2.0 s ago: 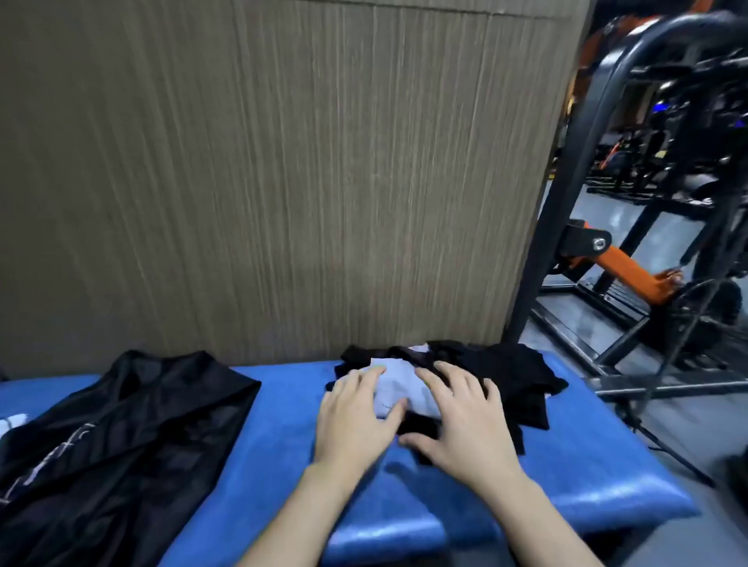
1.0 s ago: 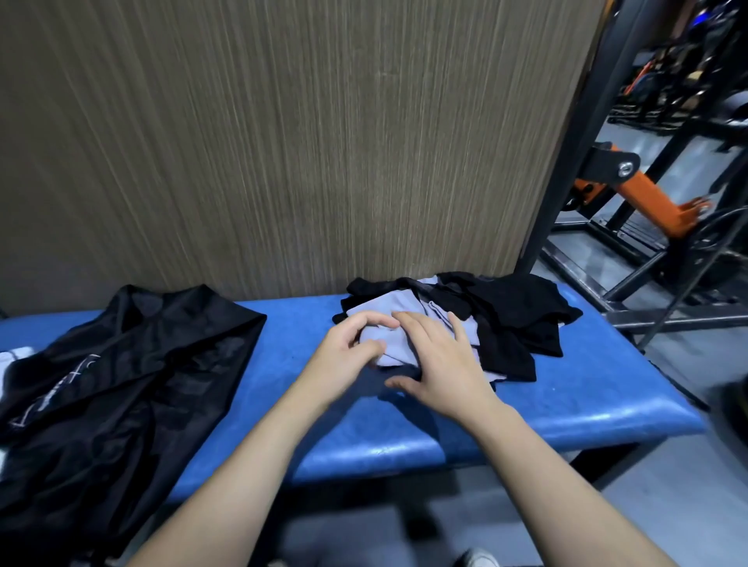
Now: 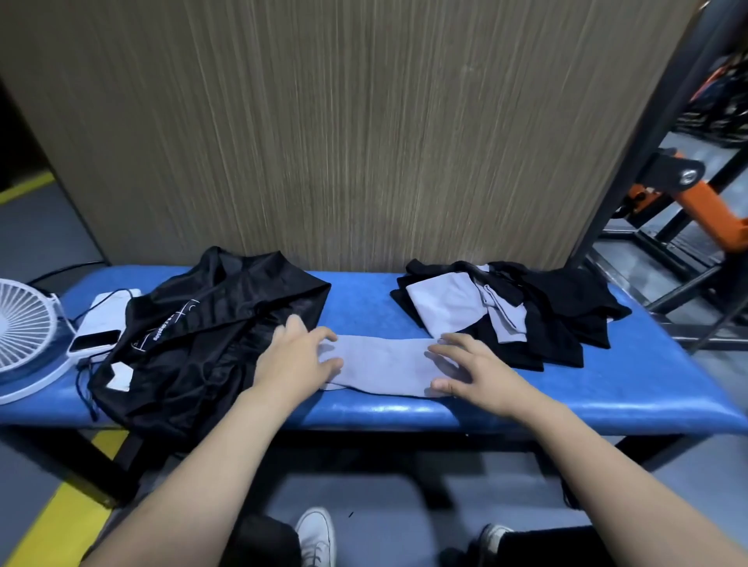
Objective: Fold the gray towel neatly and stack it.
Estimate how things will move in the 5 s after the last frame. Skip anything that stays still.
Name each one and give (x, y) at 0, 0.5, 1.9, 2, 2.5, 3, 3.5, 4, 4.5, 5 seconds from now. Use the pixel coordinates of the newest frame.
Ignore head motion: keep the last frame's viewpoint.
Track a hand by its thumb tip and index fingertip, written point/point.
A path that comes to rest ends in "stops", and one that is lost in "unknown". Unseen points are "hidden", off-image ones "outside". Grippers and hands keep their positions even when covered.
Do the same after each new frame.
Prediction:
gray towel: (386, 366) (410, 364) (374, 376) (359, 378) (355, 379) (373, 370) (373, 366) (383, 378) stops
gray towel: (448, 302) (448, 302) (448, 302) (448, 302) (448, 302) (448, 302) (448, 302) (448, 302) (452, 295) (425, 315)
left hand: (338, 357)/(334, 338) (386, 381)/(378, 341) (355, 374)/(356, 352) (340, 368)/(348, 347) (361, 370)/(357, 348) (346, 375)/(355, 346) (362, 368)/(354, 345) (426, 322)/(425, 307) (450, 305)/(446, 290) (422, 308)/(419, 281)
right hand: (430, 386)/(430, 346) (446, 391)/(443, 349) (409, 360)/(388, 338) (390, 365)/(370, 344) (361, 375)/(356, 350) (409, 374)/(397, 353) (396, 374)/(393, 351) (457, 351)/(463, 322) (459, 339)/(466, 314) (437, 314)/(440, 296)

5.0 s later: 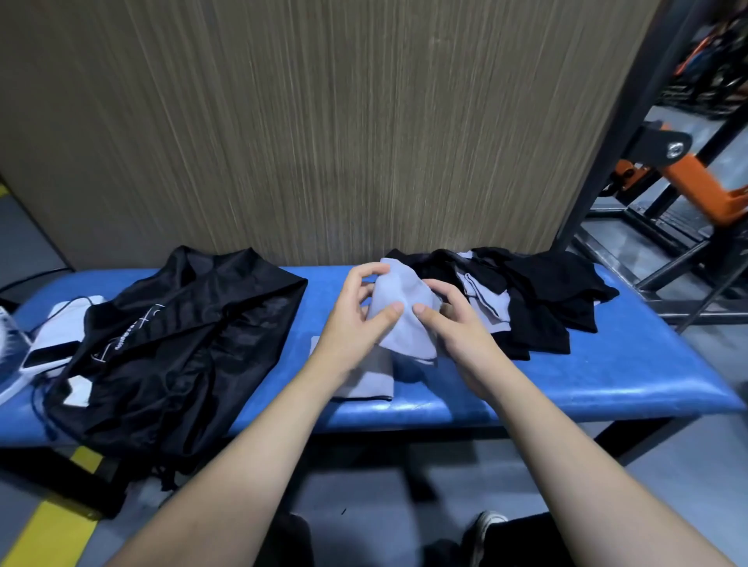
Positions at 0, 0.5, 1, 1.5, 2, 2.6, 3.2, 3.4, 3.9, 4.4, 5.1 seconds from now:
gray towel: (402, 309) (386, 329) (386, 326) (382, 342) (385, 334) (389, 336) (387, 360) (379, 361) (344, 358) stops
left hand: (396, 302)/(391, 274) (391, 306)/(390, 300) (368, 316)/(359, 292) (326, 313)/(329, 298) (313, 315)/(327, 315) (333, 325)/(341, 308) (335, 360)/(336, 331) (334, 363)/(336, 338) (320, 350)/(323, 339) (318, 348)/(313, 316) (313, 352)/(307, 329)
right hand: (413, 308)/(416, 288) (382, 327)/(378, 303) (444, 322)/(430, 303) (466, 328)/(442, 330) (477, 313)/(465, 323) (466, 318)/(457, 319) (453, 330)/(437, 318) (427, 331)/(404, 306) (334, 359)/(329, 324) (339, 350)/(334, 321) (350, 364)/(352, 331)

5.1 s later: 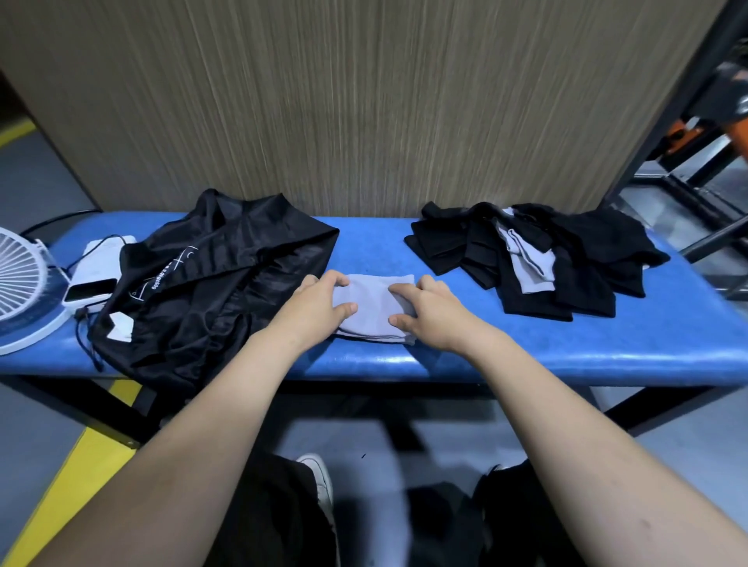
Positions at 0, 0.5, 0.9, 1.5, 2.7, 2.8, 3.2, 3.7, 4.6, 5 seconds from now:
gray towel: (374, 306) (338, 303) (368, 301) (342, 305) stops
gray towel: (531, 262) (531, 262) (531, 262) (531, 262) (510, 275) (506, 273) (476, 270) (480, 315) (490, 325) (495, 327)
left hand: (351, 302)/(343, 279) (318, 297)/(312, 275) (374, 281)/(364, 268) (528, 282)/(520, 268) (467, 270)/(477, 275) (452, 268)/(462, 274) (418, 280)/(423, 279) (404, 312)/(422, 273) (419, 321)/(440, 305) (420, 322)/(441, 307)
right hand: (387, 315)/(389, 284) (356, 312)/(356, 281) (408, 298)/(412, 271) (554, 286)/(565, 274) (525, 305)/(554, 270) (525, 303)/(562, 271) (529, 293)/(551, 269) (554, 334)/(560, 320) (559, 349)/(570, 315) (576, 354)/(566, 310)

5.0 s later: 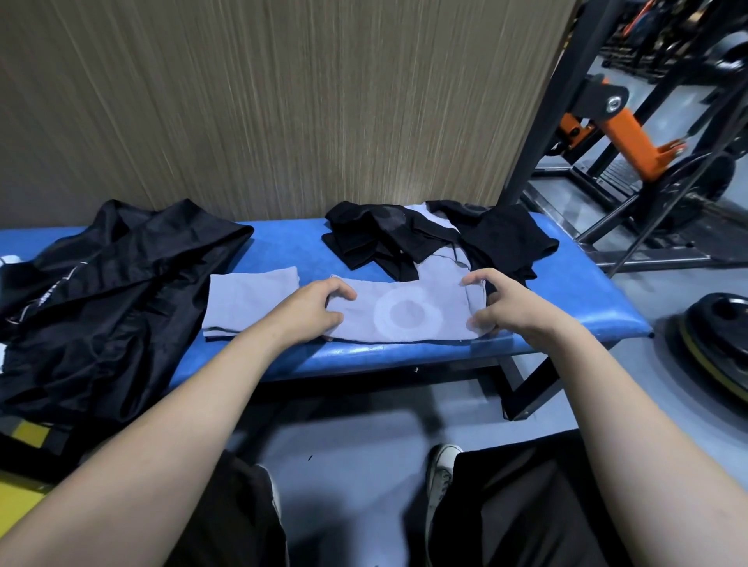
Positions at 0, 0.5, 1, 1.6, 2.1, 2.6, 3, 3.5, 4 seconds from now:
gray towel: (406, 311) (415, 314) (389, 316) (372, 323) (380, 313) (367, 291) (305, 272) (250, 293) (259, 293)
left hand: (334, 314)/(354, 297) (346, 314)/(358, 299) (328, 309)/(353, 293) (350, 301)/(358, 272) (346, 317)/(365, 298) (323, 294)/(346, 274) (257, 275)/(281, 253) (207, 299)/(230, 278) (226, 296)/(237, 277)
right hand: (475, 327)/(465, 289) (483, 321)/(472, 308) (409, 306)/(397, 290) (369, 321)/(365, 296) (413, 328)/(407, 304) (392, 309)/(385, 284) (338, 282)/(325, 264) (287, 298)/(276, 285) (293, 302)/(285, 290)

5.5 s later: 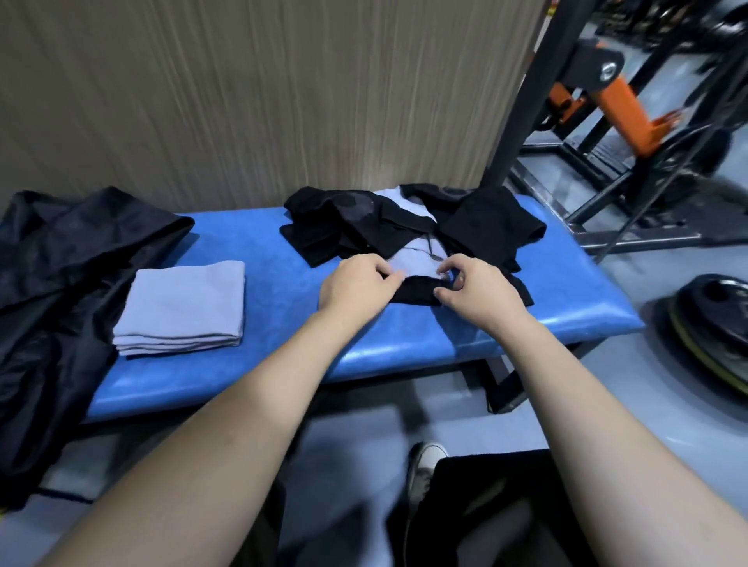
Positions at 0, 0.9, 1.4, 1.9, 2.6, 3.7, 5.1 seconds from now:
gray towel: (418, 260) (410, 257) (413, 253) (392, 251) (356, 248) (297, 281) (361, 323)
left hand: (400, 271)/(393, 276) (381, 269)/(386, 267) (407, 242)/(407, 272) (374, 249)/(385, 249) (317, 236)/(301, 256) (236, 246)/(213, 235) (294, 336)/(297, 309)
right hand: (436, 289)/(438, 274) (437, 259)/(430, 256) (422, 268)/(431, 255) (387, 289)/(381, 237) (373, 255)/(358, 223) (378, 296)/(373, 283) (412, 336)/(421, 303)

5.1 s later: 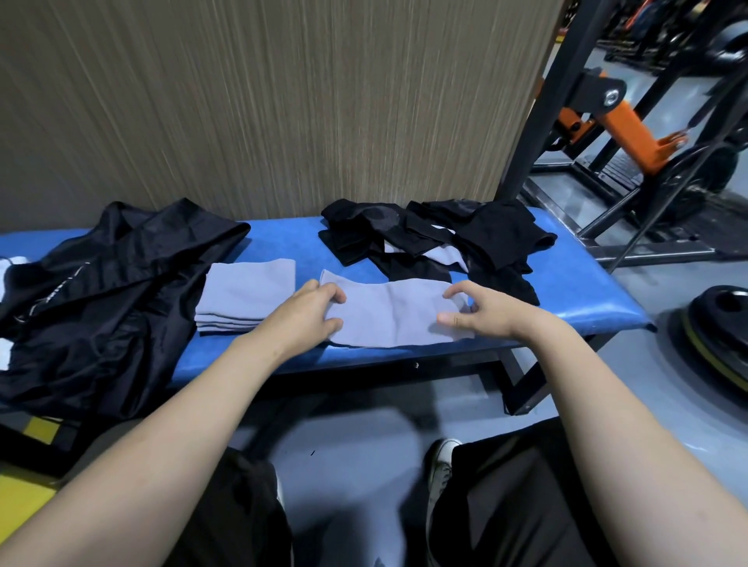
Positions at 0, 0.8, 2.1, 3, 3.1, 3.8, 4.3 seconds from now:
gray towel: (394, 312) (399, 309) (355, 312) (295, 266) (269, 267) (254, 286) (244, 282)
left hand: (339, 319)/(341, 298) (335, 310)/(342, 286) (337, 294)/(324, 252) (267, 255)/(268, 239) (240, 257)/(241, 240) (242, 271)/(236, 251) (378, 264)/(375, 246)
right hand: (440, 320)/(446, 295) (481, 300)/(462, 298) (367, 295)/(356, 283) (328, 273)/(323, 257) (305, 273)/(299, 257) (297, 280)/(293, 269) (425, 274)/(424, 265)

